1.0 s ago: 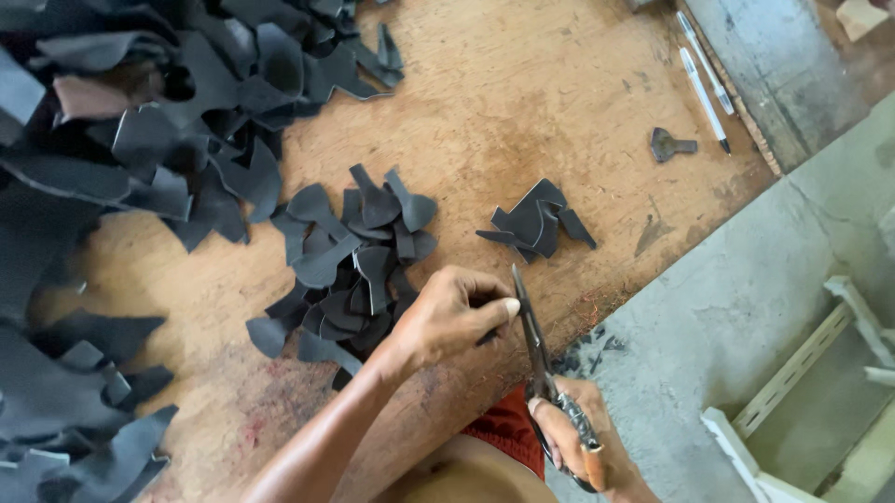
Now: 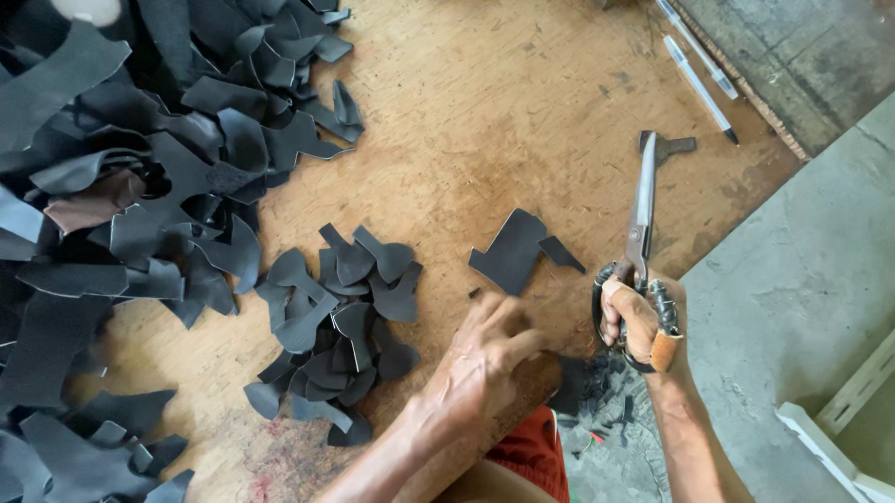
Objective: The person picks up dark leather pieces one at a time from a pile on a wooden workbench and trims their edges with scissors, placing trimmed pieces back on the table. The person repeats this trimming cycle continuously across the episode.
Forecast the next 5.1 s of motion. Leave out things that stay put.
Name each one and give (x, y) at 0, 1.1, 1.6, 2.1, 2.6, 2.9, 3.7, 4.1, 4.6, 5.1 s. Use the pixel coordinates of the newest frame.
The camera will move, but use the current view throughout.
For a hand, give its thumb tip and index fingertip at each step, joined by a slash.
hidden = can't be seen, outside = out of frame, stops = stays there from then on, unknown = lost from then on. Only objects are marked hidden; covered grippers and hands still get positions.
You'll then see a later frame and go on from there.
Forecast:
large scissors with wrapped handles: (638, 268) (706, 313) (665, 361) (597, 383) (540, 392) (535, 404) (554, 407) (558, 396) (533, 390) (527, 381)
dark leather piece with a tab: (510, 251) (510, 251) (510, 251) (522, 263) (499, 293) (504, 302) (522, 336) (518, 292) (508, 253) (506, 254)
narrow dark leather scrap: (561, 253) (623, 350) hidden hidden hidden hidden hidden hidden hidden hidden
left hand: (511, 364)/(541, 350) (631, 379)/(618, 290) (576, 351)/(595, 328) (517, 281)/(520, 258) (482, 318)/(496, 305) (480, 333)/(494, 320) (513, 366)/(517, 365) (510, 335)/(510, 309) (479, 325)/(465, 285) (473, 326)/(459, 289)
right hand: (614, 286)/(615, 295) (667, 331)/(668, 336) (626, 377)/(637, 387) (573, 413)/(580, 410) (522, 429)/(537, 425) (516, 436)/(530, 426) (538, 438)/(543, 442) (532, 419)/(536, 429) (509, 428)/(519, 412) (504, 423)/(519, 408)

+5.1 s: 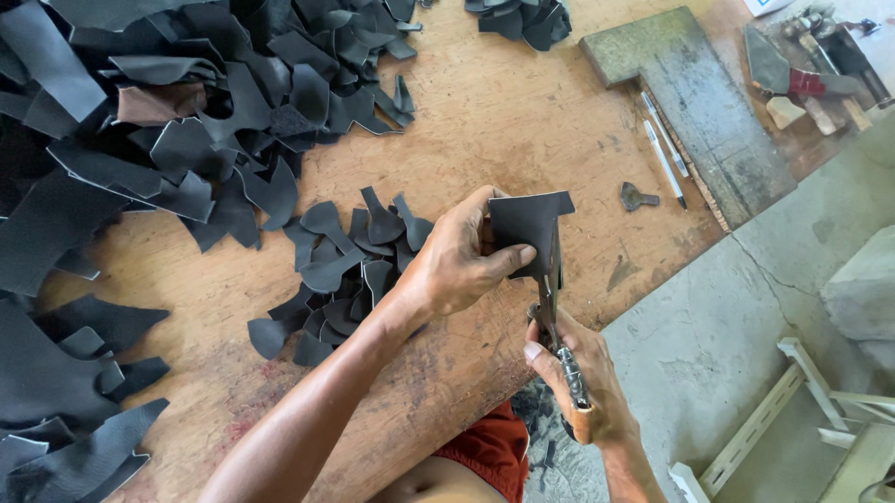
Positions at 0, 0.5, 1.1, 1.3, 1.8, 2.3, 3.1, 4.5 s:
dark leather piece with a tab: (527, 232) (524, 230) (519, 230) (520, 236) (529, 252) (523, 249) (523, 255) (521, 261)
left hand: (530, 251)/(520, 224) (527, 248)/(519, 220) (524, 248)/(515, 221) (526, 251)/(518, 228) (532, 250)/(527, 239) (523, 240)/(519, 233) (516, 249)/(511, 250) (522, 240)/(534, 238)
right hand: (530, 347)/(533, 346) (529, 344)/(527, 343) (531, 344)/(524, 349) (529, 347)/(524, 354) (530, 334)/(528, 332) (530, 336)/(523, 336) (516, 338)/(503, 326) (534, 334)/(532, 341)

